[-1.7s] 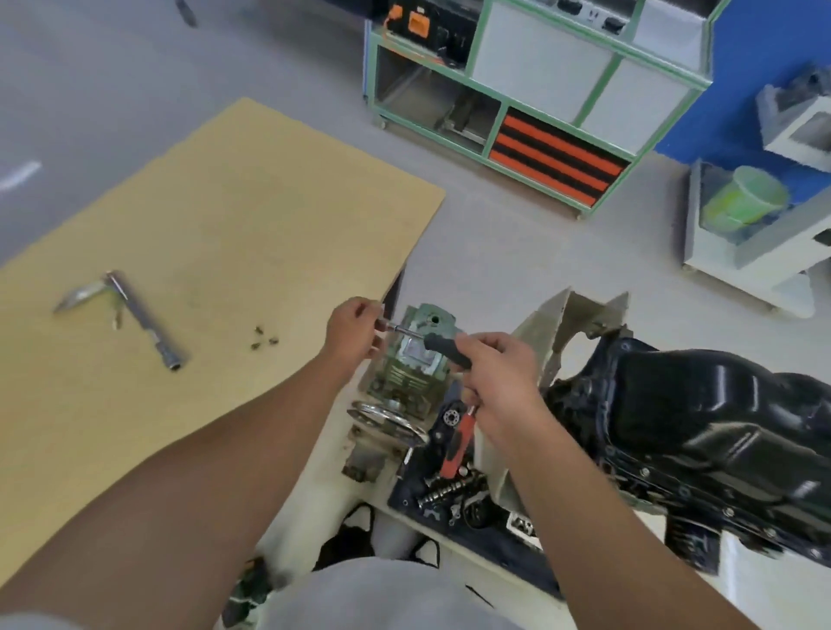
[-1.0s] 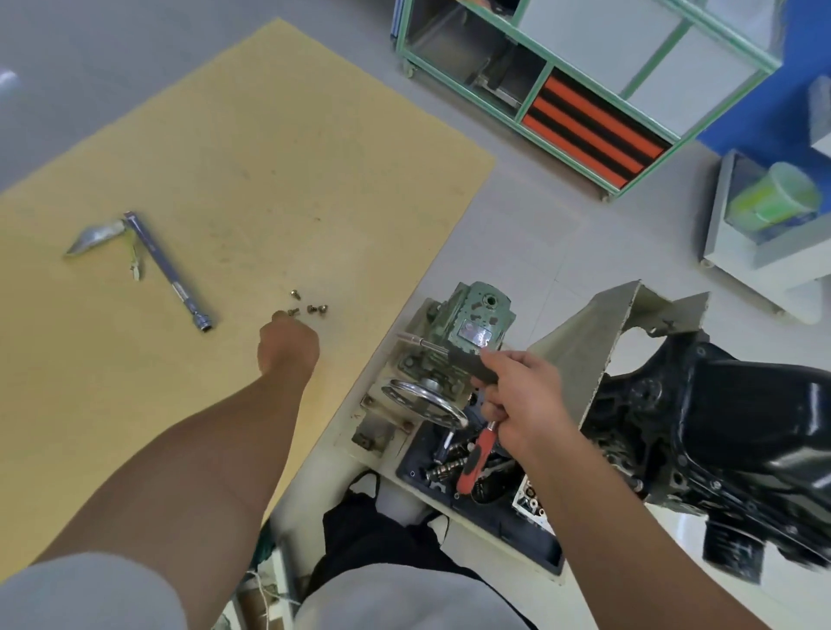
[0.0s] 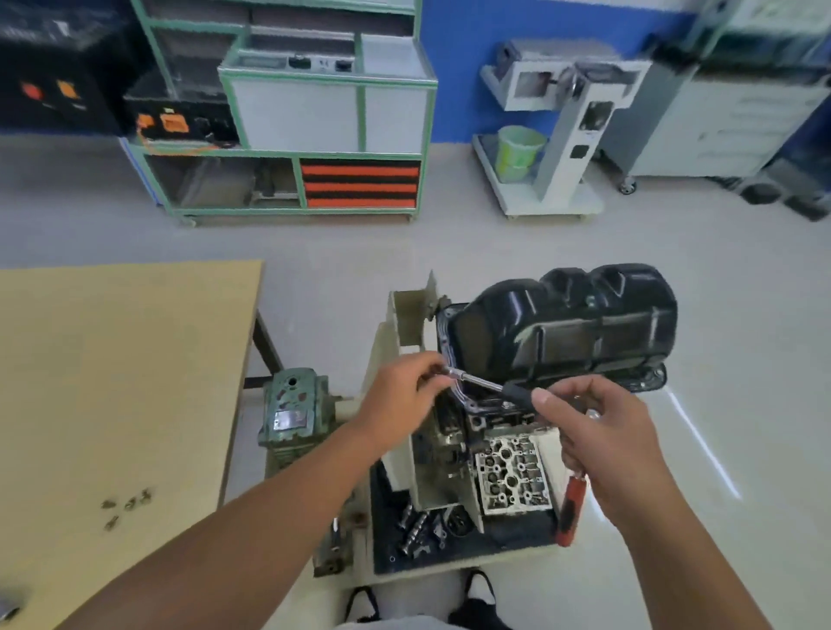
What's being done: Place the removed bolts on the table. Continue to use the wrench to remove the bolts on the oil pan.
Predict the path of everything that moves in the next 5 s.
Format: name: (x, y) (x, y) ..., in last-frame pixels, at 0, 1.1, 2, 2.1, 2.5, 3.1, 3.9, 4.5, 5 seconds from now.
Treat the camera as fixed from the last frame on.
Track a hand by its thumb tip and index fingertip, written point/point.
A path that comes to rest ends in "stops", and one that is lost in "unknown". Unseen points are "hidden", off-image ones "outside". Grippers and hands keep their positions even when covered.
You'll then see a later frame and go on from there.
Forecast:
red-handled ratchet wrench with socket extension: (552, 409) (591, 228) (536, 241) (538, 241) (524, 246) (497, 263) (537, 228) (505, 260) (504, 267)
left hand: (445, 382)/(447, 368) (468, 294)/(447, 313) (463, 292)/(440, 322) (463, 292)/(440, 322) (464, 291)/(439, 321) (465, 292)/(439, 321) (445, 310)/(440, 319) (467, 288)/(445, 319) (449, 280)/(450, 292)
right hand: (533, 396)/(547, 397) (571, 238)/(578, 228) (528, 252)/(528, 247) (529, 253)/(529, 247) (517, 250)/(521, 250) (495, 240)/(515, 241) (482, 263)/(478, 268) (495, 235)/(515, 242) (493, 238)/(496, 237)

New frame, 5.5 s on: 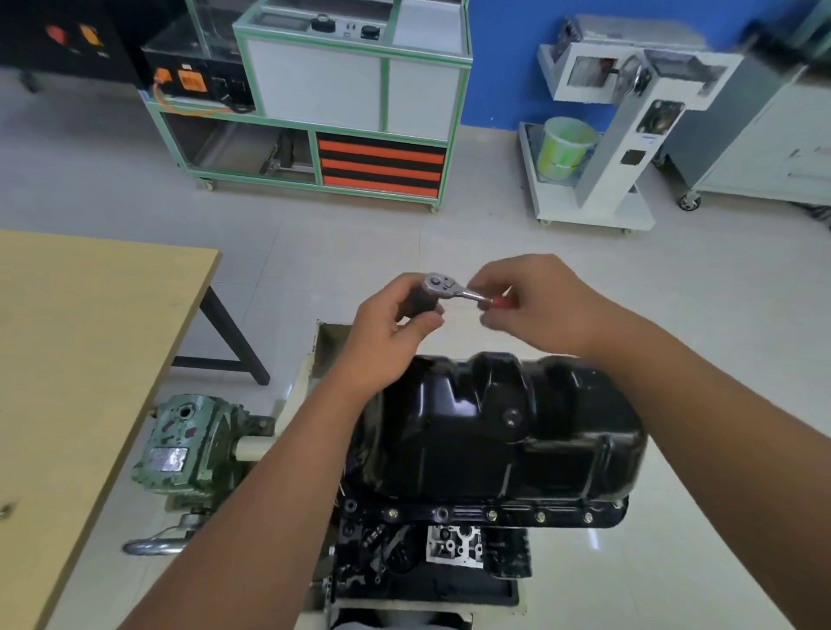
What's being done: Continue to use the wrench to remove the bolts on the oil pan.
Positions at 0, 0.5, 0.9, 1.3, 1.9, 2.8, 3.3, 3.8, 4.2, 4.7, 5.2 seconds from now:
red-handled ratchet wrench with socket extension: (449, 290) (425, 271) (419, 274) (443, 296) (434, 279) (433, 278) (431, 277) (426, 281) (437, 278) (453, 282) (463, 320)
left hand: (434, 319)/(443, 290) (420, 316)/(424, 276) (417, 316)/(413, 282) (426, 346)/(430, 322) (445, 334)/(433, 313) (427, 327)/(422, 302) (413, 318)/(414, 300) (417, 328)/(419, 306) (426, 313)/(423, 289) (437, 307)/(435, 285) (454, 353)/(451, 344)
right hand: (485, 321)/(466, 289) (467, 236)/(454, 241) (436, 276)/(431, 255) (445, 260)/(422, 260) (430, 266)/(415, 253) (440, 263)/(438, 265) (443, 274)/(452, 270) (440, 262)/(430, 267) (449, 262)/(455, 263) (501, 256)/(509, 259) (484, 281)/(451, 288)

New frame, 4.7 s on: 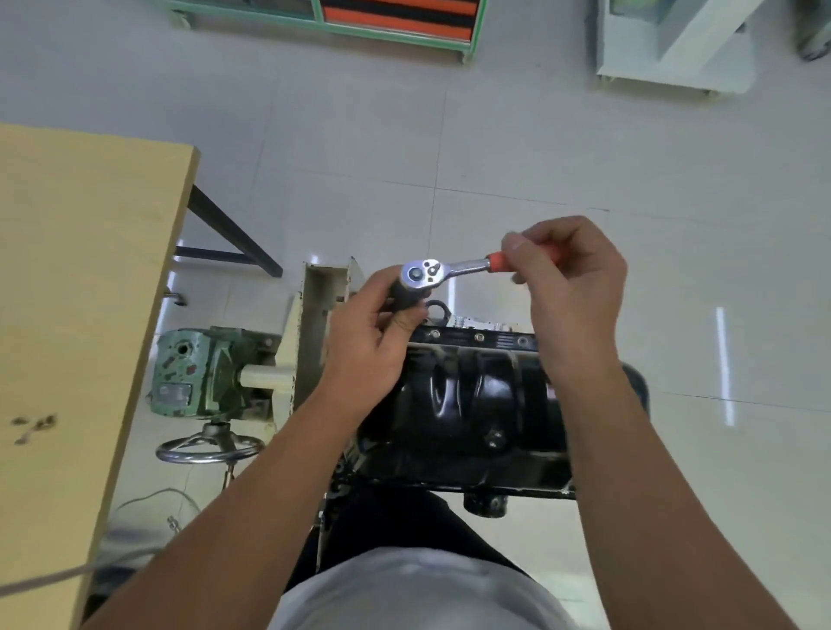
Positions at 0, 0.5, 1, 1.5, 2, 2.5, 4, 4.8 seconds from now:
red-handled ratchet wrench with socket extension: (444, 270) (453, 323) (420, 342) (422, 309) (426, 299) (401, 301) (378, 316) (372, 319)
left hand: (424, 299)/(424, 268) (442, 350)/(437, 344) (421, 343)/(420, 349) (397, 323)/(404, 290) (420, 322)/(421, 287) (394, 316)/(393, 289) (385, 324)/(369, 322) (387, 327)/(387, 305)
right hand: (509, 243)/(521, 247) (479, 287)/(439, 288) (428, 355)/(409, 340) (432, 335)/(416, 300) (474, 305)/(437, 294) (425, 340)/(420, 332) (404, 344)/(402, 367) (396, 357)/(394, 346)

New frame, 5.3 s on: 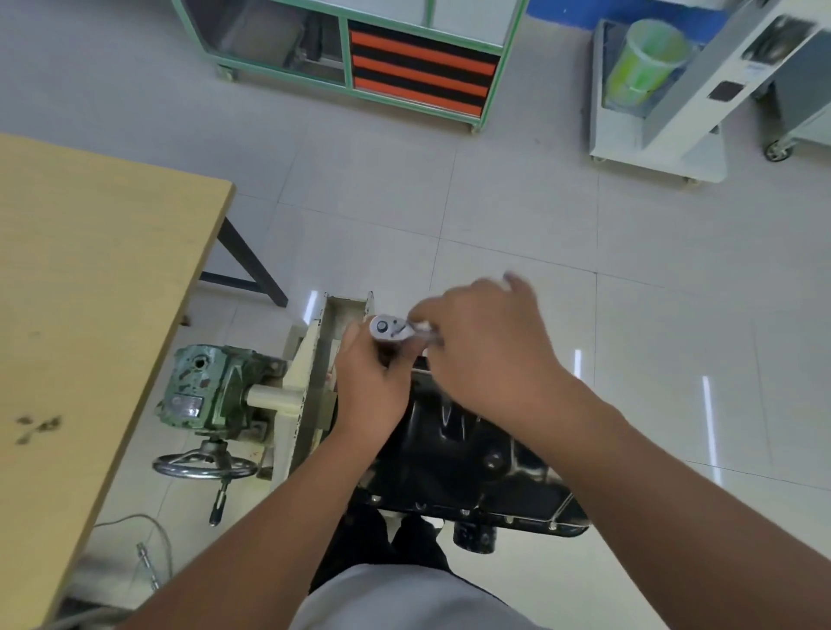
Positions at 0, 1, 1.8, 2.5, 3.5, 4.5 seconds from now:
red-handled ratchet wrench with socket extension: (400, 330) (413, 320) (423, 311) (441, 325) (425, 337) (421, 351)
left hand: (402, 343)/(401, 346) (415, 341)/(422, 334) (418, 341)/(415, 342) (432, 348)/(434, 340) (422, 356)/(433, 345) (373, 369)/(389, 372)
right hand: (431, 335)/(421, 337) (429, 341)/(413, 328) (470, 313)/(456, 306) (450, 342)/(452, 325) (418, 349)/(422, 327) (412, 327)/(442, 347)

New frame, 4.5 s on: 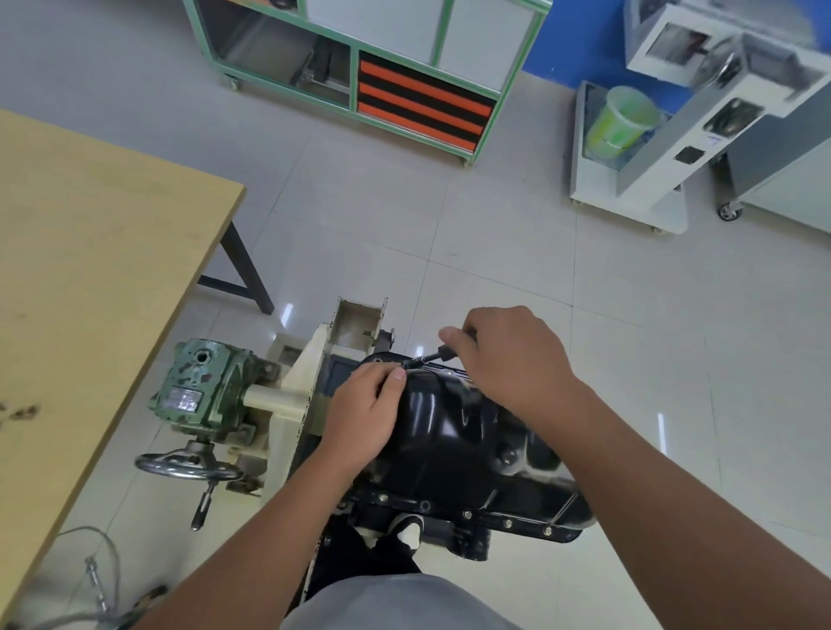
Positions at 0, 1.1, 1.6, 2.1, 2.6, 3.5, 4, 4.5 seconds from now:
red-handled ratchet wrench with socket extension: (448, 351) (535, 356) (536, 367) (496, 360) (468, 368) (483, 358) (469, 356) (594, 336)
left hand: (394, 368)/(407, 373) (411, 366)/(417, 362) (409, 365)/(415, 368) (405, 366)/(419, 371) (405, 355)/(422, 350) (451, 367)/(459, 390) (448, 366)/(455, 392) (386, 364)/(393, 352)
right hand: (443, 327)/(467, 349) (521, 346)/(523, 347) (517, 361)/(520, 360) (493, 339)/(506, 356) (477, 347)/(489, 356) (475, 354)/(504, 352) (459, 348)/(484, 341) (478, 373)/(466, 355)

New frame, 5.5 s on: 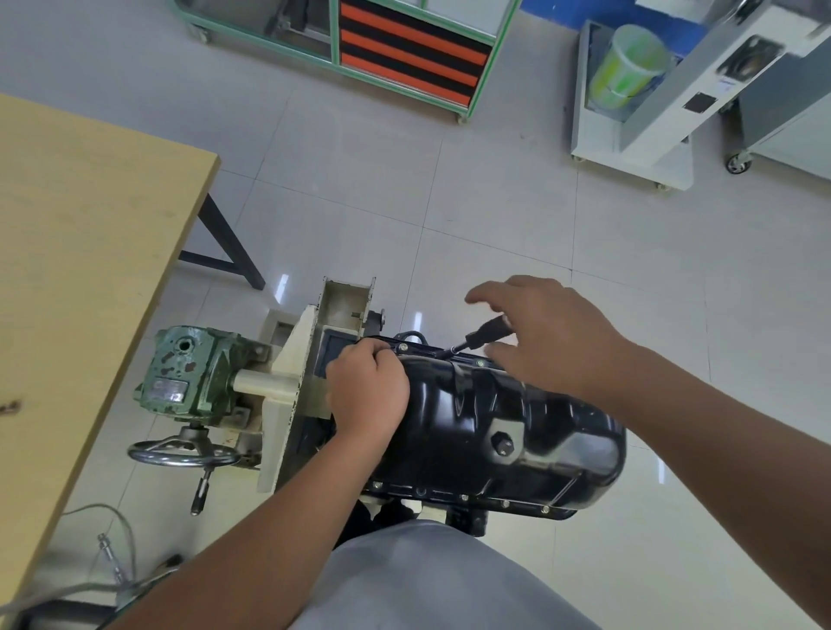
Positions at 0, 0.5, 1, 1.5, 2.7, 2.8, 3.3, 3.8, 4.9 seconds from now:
red-handled ratchet wrench with socket extension: (493, 330) (494, 340) (491, 340) (501, 339) (503, 343) (505, 343) (501, 345) (521, 338) (578, 352)
left hand: (373, 357)/(393, 346) (375, 356)/(401, 349) (385, 347)/(406, 338) (388, 331)/(407, 357) (392, 326)/(400, 363) (390, 326)/(399, 363) (392, 327)/(405, 365) (394, 324)/(404, 358) (440, 352)/(463, 358)
right hand: (487, 342)/(466, 298) (478, 325)/(480, 313) (486, 343)/(465, 331) (489, 340)/(481, 326) (509, 355)/(477, 340) (484, 343)/(482, 319) (486, 326)/(496, 326) (494, 336)/(504, 334) (558, 356)/(563, 342)

